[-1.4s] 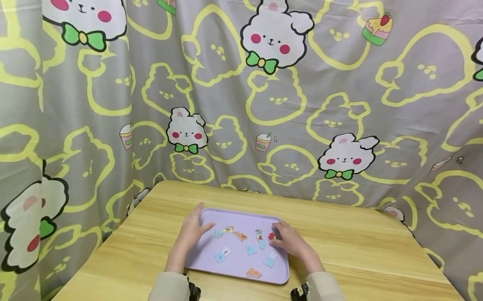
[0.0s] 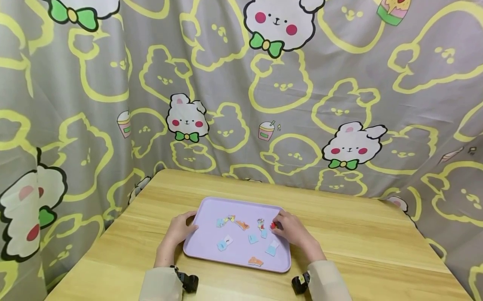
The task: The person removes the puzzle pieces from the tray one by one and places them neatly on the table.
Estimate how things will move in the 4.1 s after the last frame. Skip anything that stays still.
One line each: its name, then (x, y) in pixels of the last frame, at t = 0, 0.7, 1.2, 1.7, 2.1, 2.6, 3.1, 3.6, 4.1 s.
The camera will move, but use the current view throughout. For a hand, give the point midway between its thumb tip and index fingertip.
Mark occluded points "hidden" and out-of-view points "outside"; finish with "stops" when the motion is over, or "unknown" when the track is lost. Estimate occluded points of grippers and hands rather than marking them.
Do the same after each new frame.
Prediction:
red and yellow puzzle piece: (274, 226) (273, 225) (271, 220) (276, 216) (280, 216) (285, 216) (291, 218) (297, 219) (297, 222)
right hand: (274, 229) (272, 229) (270, 224) (274, 218) (278, 218) (283, 218) (290, 220) (295, 221) (295, 225)

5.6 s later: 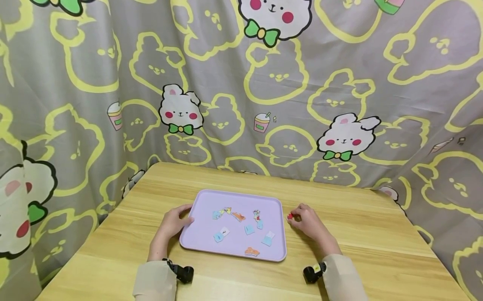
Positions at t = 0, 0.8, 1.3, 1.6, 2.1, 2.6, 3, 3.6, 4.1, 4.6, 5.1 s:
blue and white rectangular puzzle piece: (268, 238) (268, 238) (268, 238) (268, 238) (268, 238) (266, 236) (263, 230) (263, 226) (265, 226) (270, 225) (277, 224)
right hand: (290, 220) (284, 221) (274, 230) (272, 236) (270, 241) (269, 239) (265, 234) (264, 229) (267, 229) (272, 228) (278, 227)

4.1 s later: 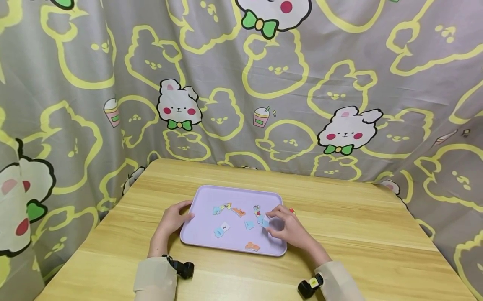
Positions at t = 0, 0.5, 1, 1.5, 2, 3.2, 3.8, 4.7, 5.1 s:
blue and white rectangular puzzle piece: (265, 222) (270, 221) (277, 219) (284, 218) (290, 217) (303, 218) stops
right hand: (267, 225) (271, 223) (278, 222) (285, 220) (292, 220) (304, 219) (305, 218) (304, 217) (296, 214)

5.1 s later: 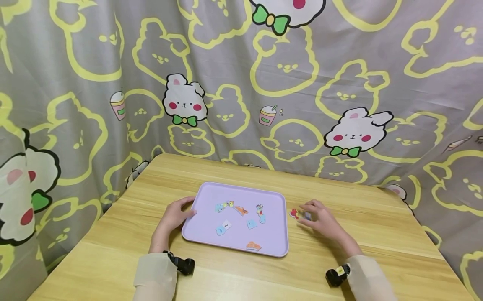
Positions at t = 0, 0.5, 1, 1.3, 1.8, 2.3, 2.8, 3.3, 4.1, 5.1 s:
long multicolored cartoon puzzle piece: (261, 213) (261, 213) (261, 213) (261, 213) (261, 213) (260, 213) (258, 213) (258, 208) (267, 209) (291, 213)
right hand: (300, 215) (285, 214) (272, 214) (266, 214) (259, 214) (259, 216) (257, 215) (257, 208) (267, 209) (291, 213)

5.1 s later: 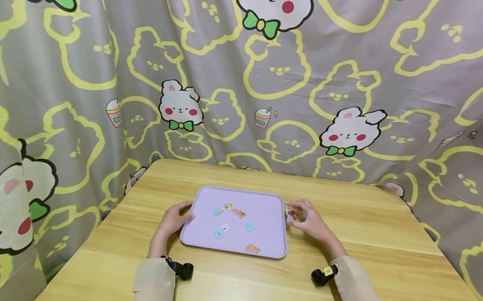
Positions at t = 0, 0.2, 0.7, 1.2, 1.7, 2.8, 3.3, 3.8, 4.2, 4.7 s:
long multicolored cartoon puzzle piece: (288, 214) (293, 215) (305, 217) (316, 219) stops
right hand: (288, 214) (293, 215) (305, 217) (315, 219) (318, 221) (318, 221) (304, 221) (281, 221) (266, 223) (254, 228)

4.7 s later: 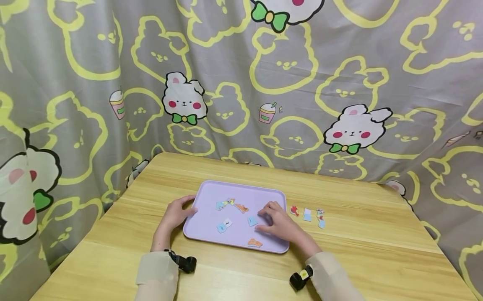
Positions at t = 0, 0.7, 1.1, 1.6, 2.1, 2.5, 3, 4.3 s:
small light blue puzzle piece: (253, 221) (252, 221) (253, 221) (250, 216) (252, 213) (258, 210) (271, 208) (311, 213)
right hand: (257, 224) (252, 225) (252, 224) (250, 218) (252, 216) (258, 213) (271, 211) (314, 215)

